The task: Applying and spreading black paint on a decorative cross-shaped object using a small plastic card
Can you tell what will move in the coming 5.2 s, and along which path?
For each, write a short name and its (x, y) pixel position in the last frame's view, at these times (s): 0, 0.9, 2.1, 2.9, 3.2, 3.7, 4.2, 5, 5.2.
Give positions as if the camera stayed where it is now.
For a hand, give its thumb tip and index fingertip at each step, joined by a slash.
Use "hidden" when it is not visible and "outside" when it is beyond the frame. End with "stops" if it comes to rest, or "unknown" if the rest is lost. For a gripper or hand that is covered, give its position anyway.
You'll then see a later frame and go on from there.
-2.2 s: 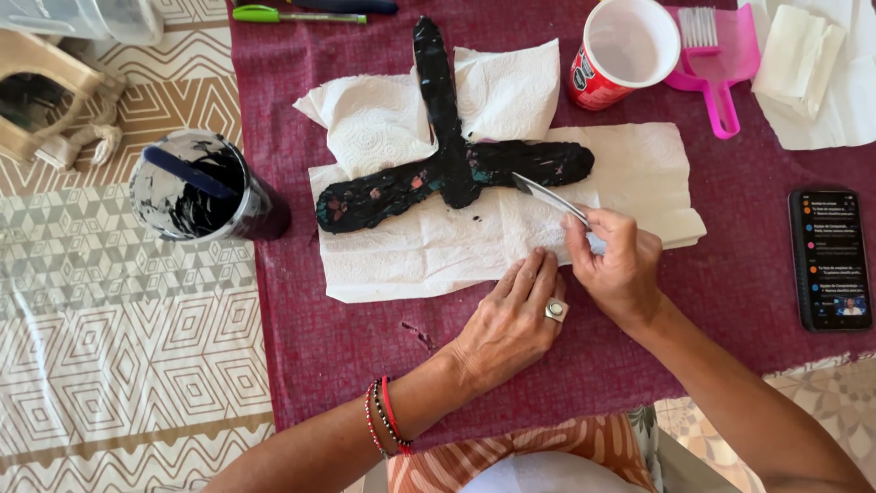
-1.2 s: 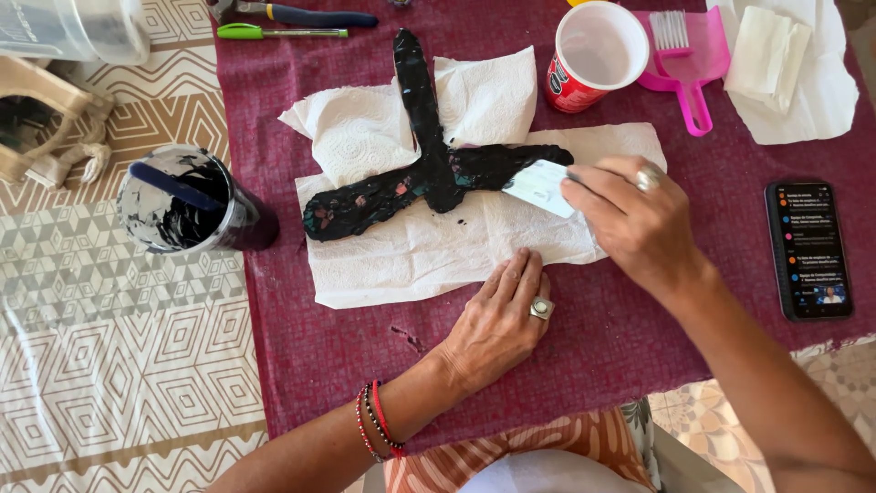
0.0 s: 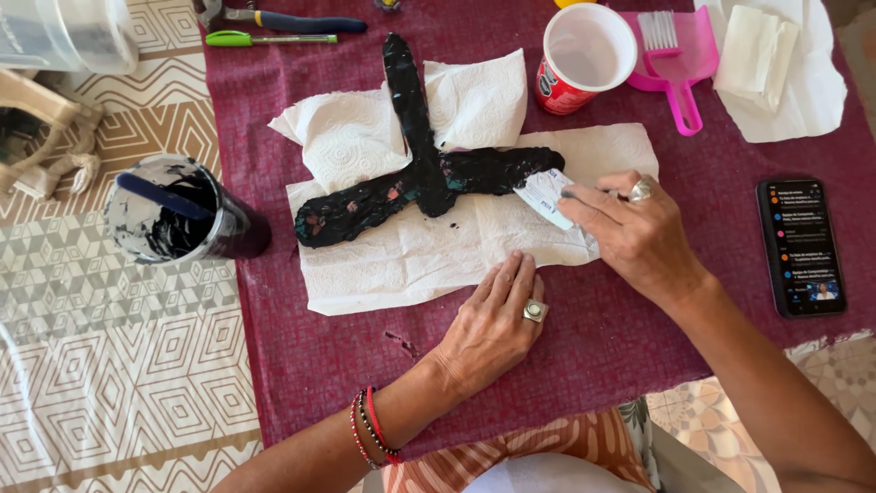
white plastic card: (550, 197) (563, 219) (577, 170) (581, 178) (609, 170) (614, 167) (561, 195) (553, 210) (555, 219)
right hand: (580, 199)/(561, 205) (590, 241)/(572, 232) (603, 167)/(602, 167) (600, 182)/(608, 188) (620, 183)/(623, 192) (626, 179)/(629, 184) (583, 198)/(566, 198) (581, 222)/(559, 218) (584, 234)/(562, 227)

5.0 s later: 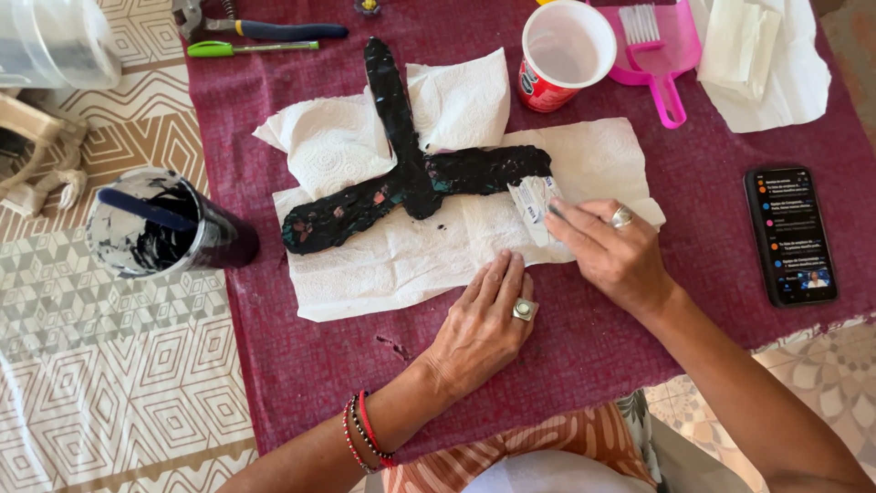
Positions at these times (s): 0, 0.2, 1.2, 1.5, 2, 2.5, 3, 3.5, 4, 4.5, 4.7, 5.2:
white plastic card: (538, 208) (541, 217) (557, 167) (589, 168) (587, 189) (547, 173) (544, 166) (539, 162) (560, 157) (550, 165) (554, 162) (601, 164)
right hand: (566, 220)/(544, 216) (569, 231)/(547, 225) (581, 167)/(581, 171) (605, 170)/(633, 127) (599, 189)/(602, 180) (556, 181)/(569, 152) (548, 167)/(577, 147) (553, 157)/(568, 149) (579, 154)/(585, 141) (570, 162)/(575, 156) (573, 155)/(577, 143) (625, 157)/(629, 148)

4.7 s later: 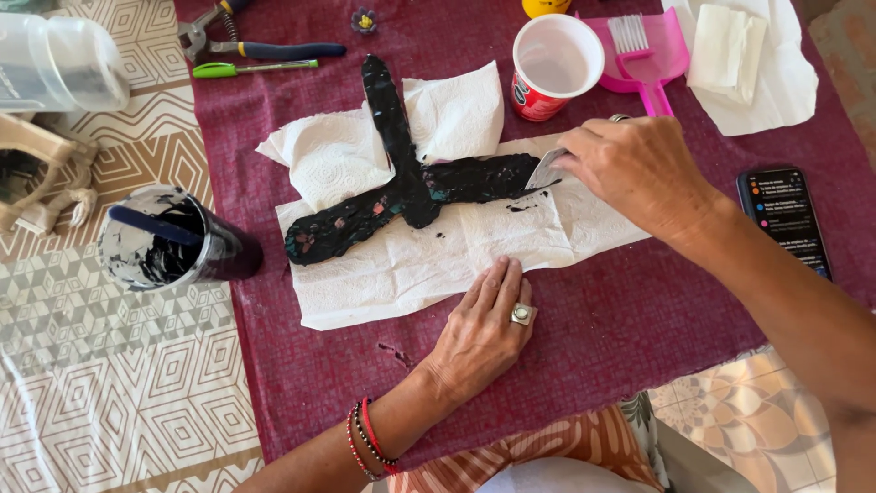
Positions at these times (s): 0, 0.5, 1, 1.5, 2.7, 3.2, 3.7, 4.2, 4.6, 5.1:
white plastic card: (549, 168) (594, 169) (576, 167) (554, 165) (546, 157) (524, 145) (531, 143) (545, 141) (560, 144) (558, 153)
left hand: (534, 307)/(526, 281) (524, 304)/(538, 278) (601, 306)/(590, 253) (599, 296)/(590, 252) (593, 287)/(586, 254) (593, 289)/(586, 255) (594, 293)/(586, 256) stops
right hand: (567, 162)/(570, 149) (617, 162)/(621, 153) (596, 168)/(591, 160) (567, 149)/(568, 146) (568, 152)/(563, 150) (547, 144)/(530, 142) (555, 142)/(540, 139) (575, 137)/(551, 134) (588, 143)/(570, 135) (586, 160)/(563, 144)

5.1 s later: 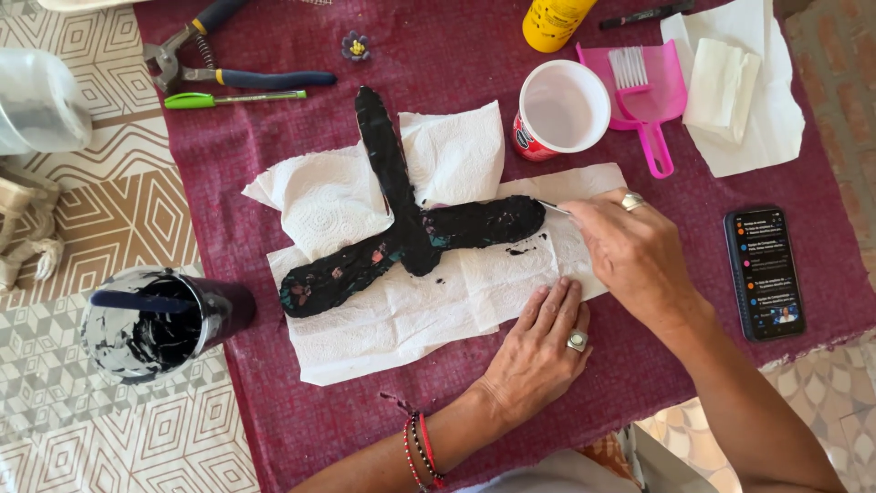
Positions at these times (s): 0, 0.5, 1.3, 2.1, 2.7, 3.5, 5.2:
white plastic card: (558, 208) (560, 205) (522, 207) (469, 234) (435, 241) (431, 276) (390, 290)
left hand: (590, 340)/(583, 303) (589, 341)/(585, 302) (587, 335)/(583, 304) (573, 333)/(583, 326) (564, 326)/(572, 326) (514, 297)/(509, 272) unknown
right hand: (586, 215)/(565, 202) (588, 211)/(568, 196) (550, 211)/(524, 206) (488, 236)/(469, 237) (451, 249)/(434, 248) (453, 280)/(434, 280) (437, 292)/(390, 299)

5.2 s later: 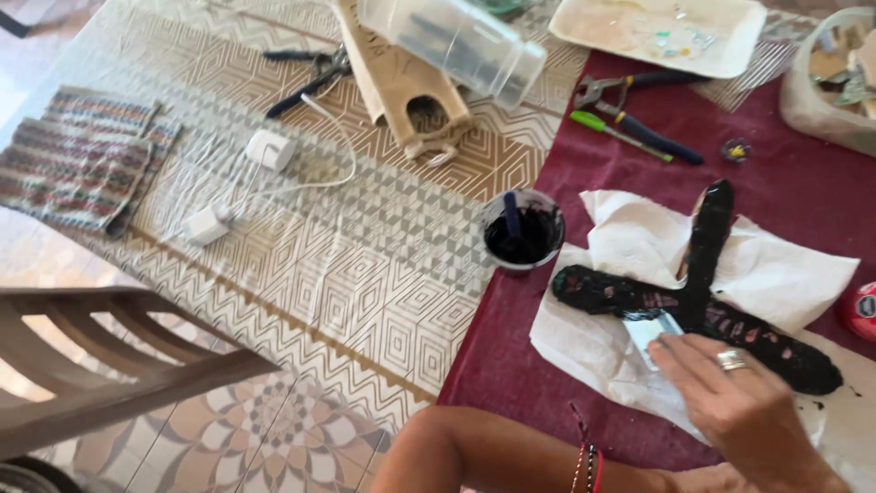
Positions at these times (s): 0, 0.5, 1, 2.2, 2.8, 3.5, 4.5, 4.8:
white plastic card: (654, 337) (643, 330) (656, 332) (631, 337) (632, 324) (639, 316) (674, 341) (664, 328)
right hand: (696, 369)/(654, 343) (680, 358)/(640, 340) (713, 355)/(665, 343) (649, 352)/(630, 345) (673, 346)/(631, 335) (681, 336)/(640, 327) (701, 362)/(671, 354) (700, 354)/(669, 342)

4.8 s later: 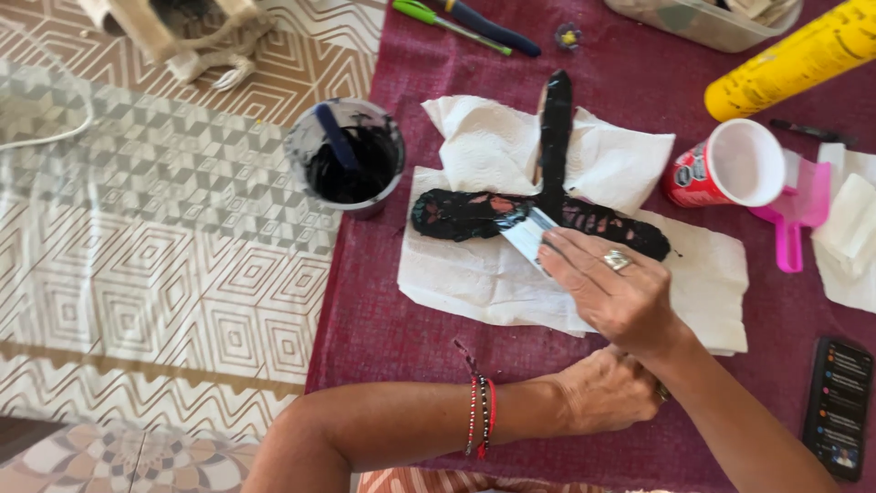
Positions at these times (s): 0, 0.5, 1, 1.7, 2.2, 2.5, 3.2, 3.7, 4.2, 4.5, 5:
white plastic card: (532, 237) (432, 221) (442, 222) (446, 242) (462, 246) (449, 239) (453, 242) (454, 215) (457, 234) (460, 221) (471, 218)
left hand: (640, 380)/(638, 386) (649, 378)/(646, 382) (653, 378)/(654, 374) (652, 383)/(644, 401) (662, 381)/(650, 390) (667, 378)/(655, 378) (662, 376)/(662, 361) (668, 377)/(666, 351) (664, 375)/(664, 355) stops
right hand: (569, 256)/(540, 251) (467, 237)/(445, 239) (477, 235)/(451, 235) (470, 256)/(447, 258) (478, 288)/(465, 265) (469, 273)/(450, 258) (474, 237)/(466, 208) (460, 202)/(460, 183) (468, 225)/(467, 204) (468, 210)/(465, 194) (481, 218)/(482, 198)

